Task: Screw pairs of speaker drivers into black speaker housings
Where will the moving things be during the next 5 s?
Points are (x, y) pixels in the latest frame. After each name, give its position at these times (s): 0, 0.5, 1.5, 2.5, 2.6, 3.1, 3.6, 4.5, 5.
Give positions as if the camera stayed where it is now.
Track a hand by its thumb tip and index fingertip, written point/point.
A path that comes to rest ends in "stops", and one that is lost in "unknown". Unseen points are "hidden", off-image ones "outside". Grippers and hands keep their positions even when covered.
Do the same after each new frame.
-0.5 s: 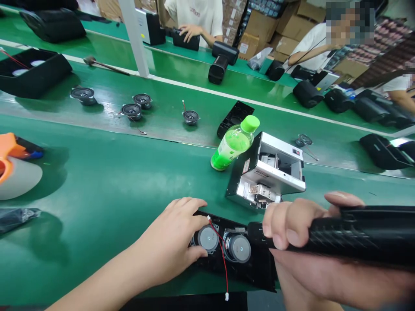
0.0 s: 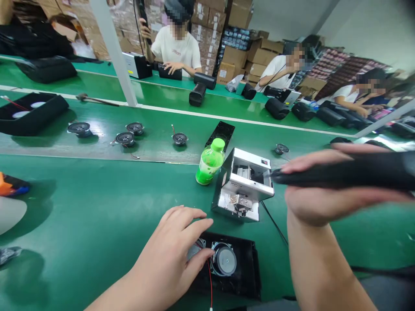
black electric screwdriver: (298, 220) (326, 206) (267, 243) (243, 238) (245, 240) (252, 230) (288, 214) (300, 197) (306, 187)
left hand: (201, 243)/(212, 225) (177, 261)/(192, 242) (189, 268)/(195, 247) (186, 267)/(193, 251) (187, 267)/(194, 249) (189, 267)/(196, 247) (192, 268)/(193, 247) (188, 265)/(192, 251) (188, 265)/(191, 251)

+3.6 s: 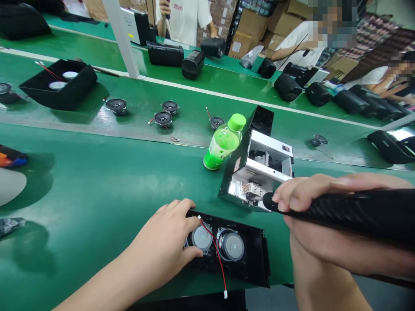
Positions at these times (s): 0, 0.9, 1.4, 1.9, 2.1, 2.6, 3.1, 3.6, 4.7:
black electric screwdriver: (347, 212) (365, 189) (375, 178) (310, 259) (283, 293) (267, 292) (249, 288) outside (313, 297)
black speaker housing with two drivers: (224, 247) (223, 247) (221, 245) (228, 247) (226, 246) (230, 246) (232, 244) (234, 245) (223, 247)
left hand: (197, 250)/(198, 230) (193, 246)/(198, 233) (193, 247)/(196, 234) (197, 250)/(202, 228) (199, 249)/(201, 229) (202, 251)/(200, 231) (205, 251)/(200, 229) (205, 253)/(199, 230) (196, 250)/(198, 227)

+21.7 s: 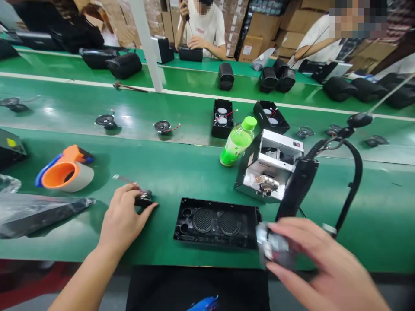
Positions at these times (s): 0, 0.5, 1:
round speaker driver with red wire: (143, 200) (142, 218) (143, 217)
round speaker driver with red wire: (274, 247) (235, 225) (233, 222)
left hand: (152, 200)/(141, 194) (131, 233)/(142, 212) (135, 225)/(149, 209)
right hand: (272, 255)/(264, 229) (240, 235)/(232, 215) (241, 230)/(231, 214)

